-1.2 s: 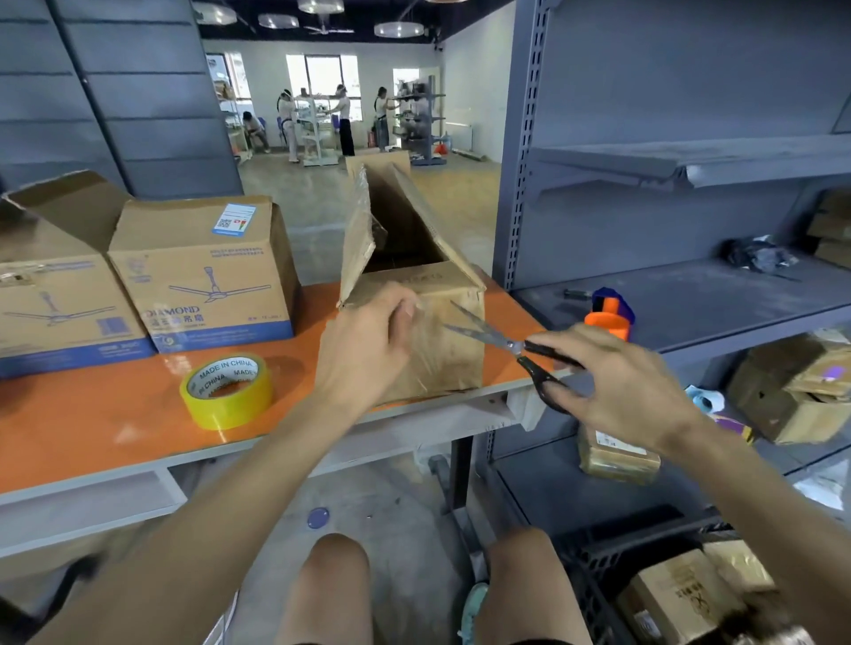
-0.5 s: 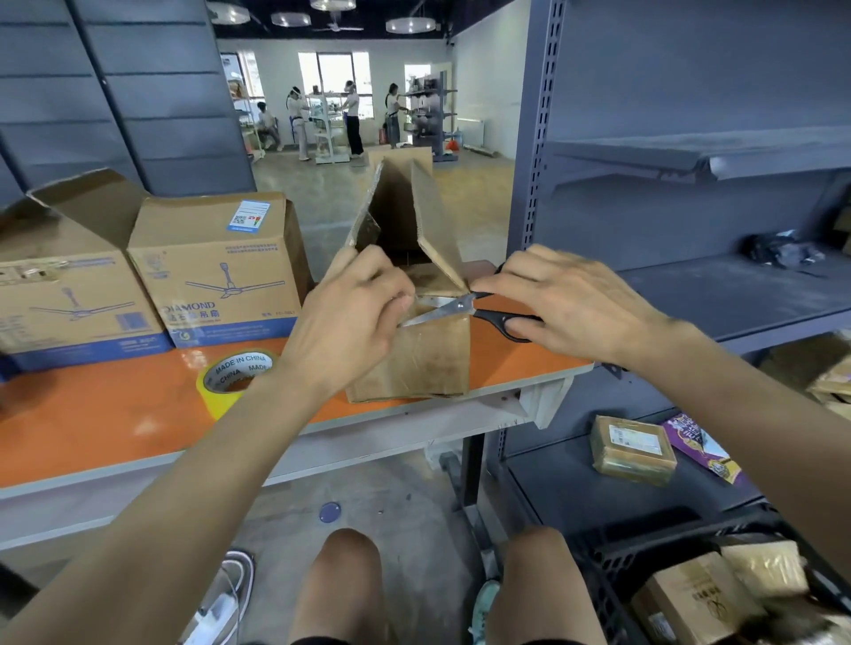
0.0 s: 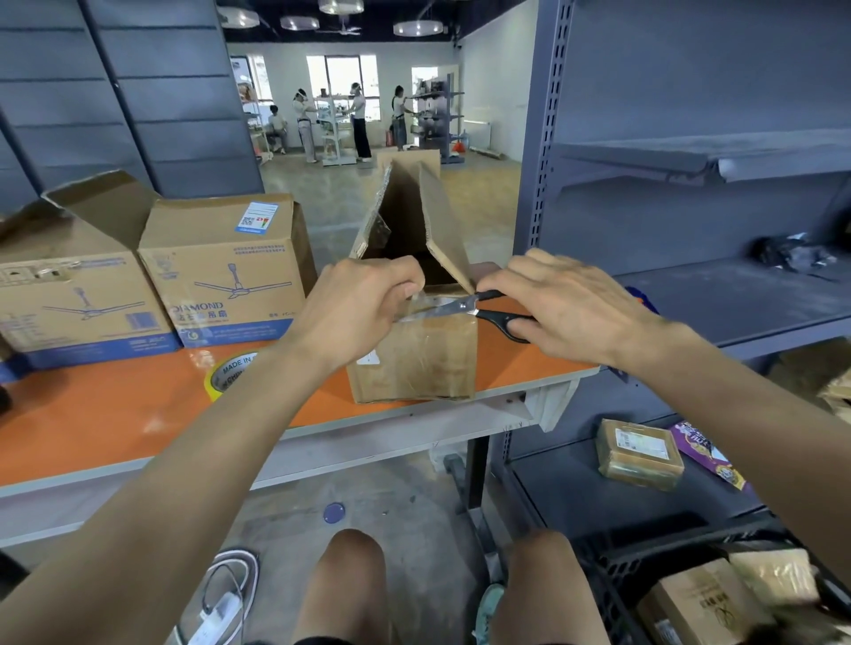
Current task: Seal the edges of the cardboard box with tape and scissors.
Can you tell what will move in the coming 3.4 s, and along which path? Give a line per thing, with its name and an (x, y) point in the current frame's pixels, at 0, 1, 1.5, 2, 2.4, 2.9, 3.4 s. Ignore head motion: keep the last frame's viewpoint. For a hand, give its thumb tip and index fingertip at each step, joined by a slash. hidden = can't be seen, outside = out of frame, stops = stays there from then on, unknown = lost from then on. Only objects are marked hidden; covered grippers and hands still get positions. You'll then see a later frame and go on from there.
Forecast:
black-handled scissors: (472, 305) (503, 364) (556, 360) (495, 354) (502, 357) (502, 357) hidden
scrap of clear tape: (424, 301) (405, 273) (409, 343) hidden hidden hidden hidden
left hand: (401, 277)/(407, 291) (387, 262)/(391, 273) (397, 354)/(414, 334) (424, 364)/(431, 367) (442, 329)/(490, 379) (494, 366)/(501, 348) (423, 313)/(418, 282)
right hand: (508, 319)/(481, 282) (546, 377)/(512, 353) (578, 372)/(578, 364) (529, 357)/(520, 355) (480, 406)/(478, 367) (516, 360)/(513, 334) (495, 337)/(481, 322)

